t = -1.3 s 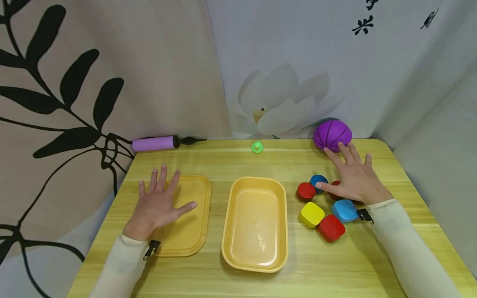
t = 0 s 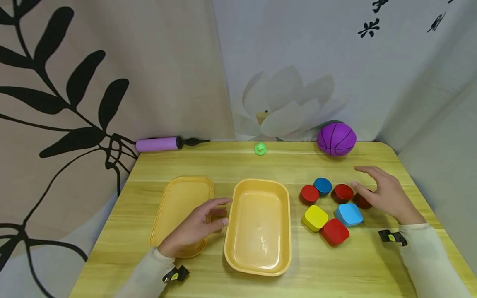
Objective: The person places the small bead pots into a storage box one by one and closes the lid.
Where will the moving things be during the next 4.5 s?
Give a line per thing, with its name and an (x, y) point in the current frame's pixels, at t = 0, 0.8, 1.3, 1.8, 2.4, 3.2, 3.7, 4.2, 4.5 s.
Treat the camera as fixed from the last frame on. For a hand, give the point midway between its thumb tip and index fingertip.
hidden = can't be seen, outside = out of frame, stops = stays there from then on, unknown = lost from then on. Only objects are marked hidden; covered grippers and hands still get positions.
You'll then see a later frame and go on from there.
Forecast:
red round bead pot: (361, 201) (365, 199) (365, 198) (365, 189) (328, 187) (268, 218) (247, 239) (239, 249) (239, 249)
right hand: (348, 177) (357, 193) (355, 195) (356, 187) (319, 186) (257, 219) (237, 242) (231, 251) (234, 247)

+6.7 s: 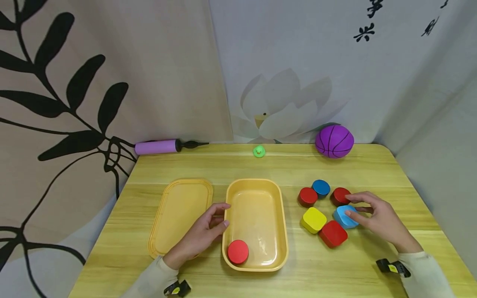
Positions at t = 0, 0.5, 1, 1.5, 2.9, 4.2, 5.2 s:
light blue square bead pot: (347, 217) (346, 217) (347, 216) (346, 210) (273, 213) (260, 250) (260, 251)
right hand: (340, 206) (339, 213) (340, 217) (338, 210) (264, 212) (249, 252) (290, 200)

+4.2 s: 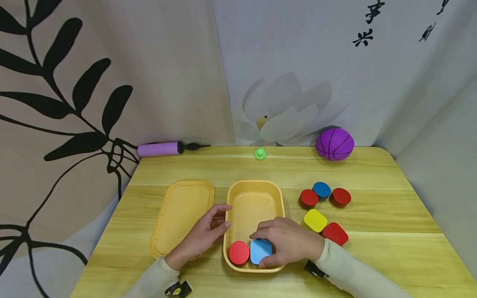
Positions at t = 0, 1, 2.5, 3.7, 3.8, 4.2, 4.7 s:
red round bead pot: (340, 197) (340, 197) (342, 195) (304, 192) (296, 192) (274, 198) (253, 211)
right hand: (250, 252) (291, 201) (335, 192) (295, 191) (289, 192) (266, 198) (244, 212)

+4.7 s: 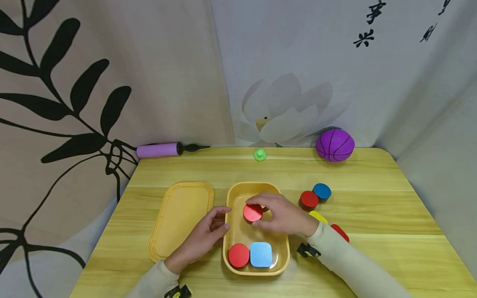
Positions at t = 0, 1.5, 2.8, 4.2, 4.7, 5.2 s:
red round bead pot: (253, 213) (238, 232) stops
blue round bead pot: (322, 192) (322, 192) (322, 192) (322, 192) (325, 187) (313, 186)
right hand: (244, 214) (232, 229) (299, 182) (314, 190) (319, 184) (305, 184)

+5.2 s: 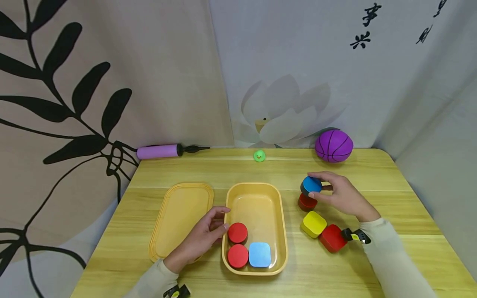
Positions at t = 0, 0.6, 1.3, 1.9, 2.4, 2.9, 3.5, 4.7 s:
blue round bead pot: (312, 186) (287, 196) (265, 219) (257, 233) stops
right hand: (304, 185) (279, 196) (256, 219) (248, 236) (247, 234) (253, 222) (278, 203) (318, 224)

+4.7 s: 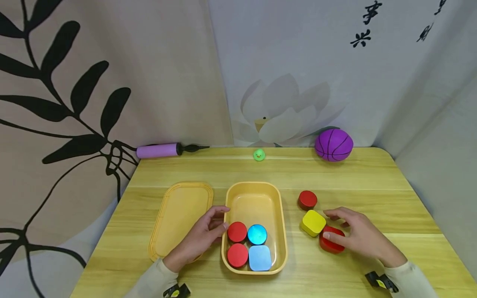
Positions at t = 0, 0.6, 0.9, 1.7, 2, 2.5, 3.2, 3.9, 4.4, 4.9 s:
red square bead pot: (332, 238) (331, 238) (333, 235) (323, 210) (311, 202) (291, 196) (254, 201) (240, 212) stops
right hand: (318, 223) (320, 234) (323, 232) (313, 208) (301, 200) (281, 195) (244, 200) (231, 212) (231, 210) (242, 204)

